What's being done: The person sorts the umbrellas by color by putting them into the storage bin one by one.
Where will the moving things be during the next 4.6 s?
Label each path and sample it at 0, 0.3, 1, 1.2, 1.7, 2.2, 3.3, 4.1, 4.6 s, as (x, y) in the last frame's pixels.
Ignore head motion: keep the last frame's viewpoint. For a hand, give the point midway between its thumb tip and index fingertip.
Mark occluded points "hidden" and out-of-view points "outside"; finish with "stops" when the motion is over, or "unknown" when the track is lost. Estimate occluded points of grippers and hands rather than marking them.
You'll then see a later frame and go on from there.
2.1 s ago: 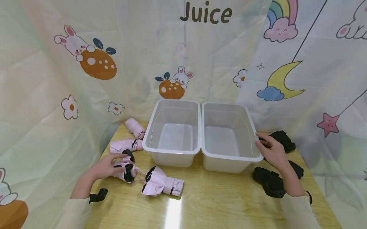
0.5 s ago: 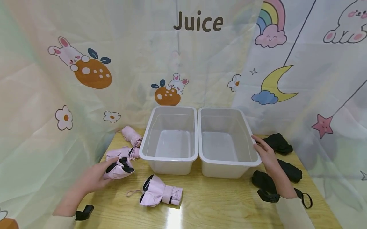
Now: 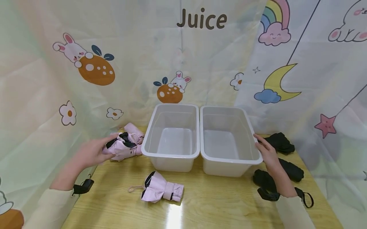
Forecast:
pink folded umbrella: (119, 145) (126, 130) (160, 110) (167, 108) (175, 112) (179, 118) (181, 123) (182, 127) (183, 129)
left hand: (117, 147) (123, 132) (157, 112) (165, 110) (175, 114) (179, 118) (180, 124) (182, 128) (182, 130)

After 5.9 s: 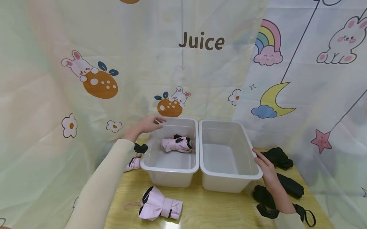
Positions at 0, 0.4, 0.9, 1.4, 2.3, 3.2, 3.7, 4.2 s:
pink folded umbrella: (133, 164) (133, 164) (133, 164) (126, 163) (126, 163) (125, 159) (124, 144) (145, 129)
left hand: (166, 125) (146, 130) (131, 149) (126, 164) (127, 167) (122, 164) (121, 149) (138, 132)

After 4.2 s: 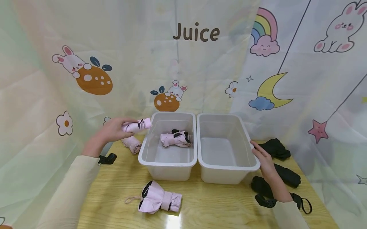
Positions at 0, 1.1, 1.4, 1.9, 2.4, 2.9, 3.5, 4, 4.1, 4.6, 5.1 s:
pink folded umbrella: (135, 126) (173, 132) (174, 135) (175, 139) (177, 143) (177, 144) (176, 147) (174, 151) stops
left hand: (135, 129) (173, 134) (174, 137) (175, 141) (179, 145) (179, 146) (179, 147) (178, 145) (177, 141) (160, 118) (140, 128)

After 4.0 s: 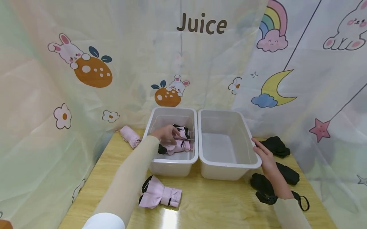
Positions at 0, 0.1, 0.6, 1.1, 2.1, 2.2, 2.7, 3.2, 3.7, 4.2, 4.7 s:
pink folded umbrella: (130, 136) (130, 136) (130, 136) (130, 136) (132, 139) (132, 138) (129, 145) (126, 147) (121, 140) (122, 126) (143, 113)
left hand: (179, 141) (178, 137) (161, 114) (141, 123) (136, 141) (136, 141) (132, 146) (131, 146) (129, 136) (131, 122) (151, 112)

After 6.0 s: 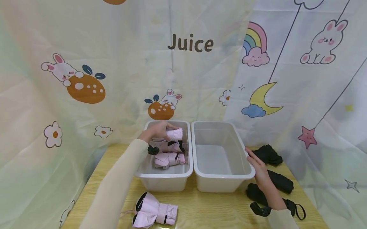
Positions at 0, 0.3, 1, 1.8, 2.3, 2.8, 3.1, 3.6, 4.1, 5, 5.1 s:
left hand: (175, 135) (175, 136) (176, 138) (173, 133) (160, 124) (131, 142) (127, 172) (153, 207) (169, 219) (159, 212) (159, 212)

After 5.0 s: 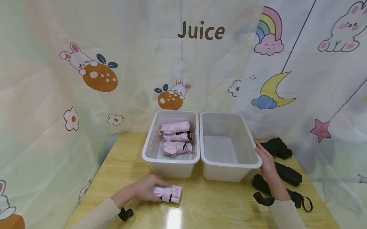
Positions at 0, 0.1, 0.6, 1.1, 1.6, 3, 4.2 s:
pink folded umbrella: (163, 193) (163, 194) (162, 189) (157, 159) (162, 132) (176, 134) (178, 140)
left hand: (167, 196) (167, 196) (165, 192) (159, 160) (165, 134) (179, 135) (180, 142)

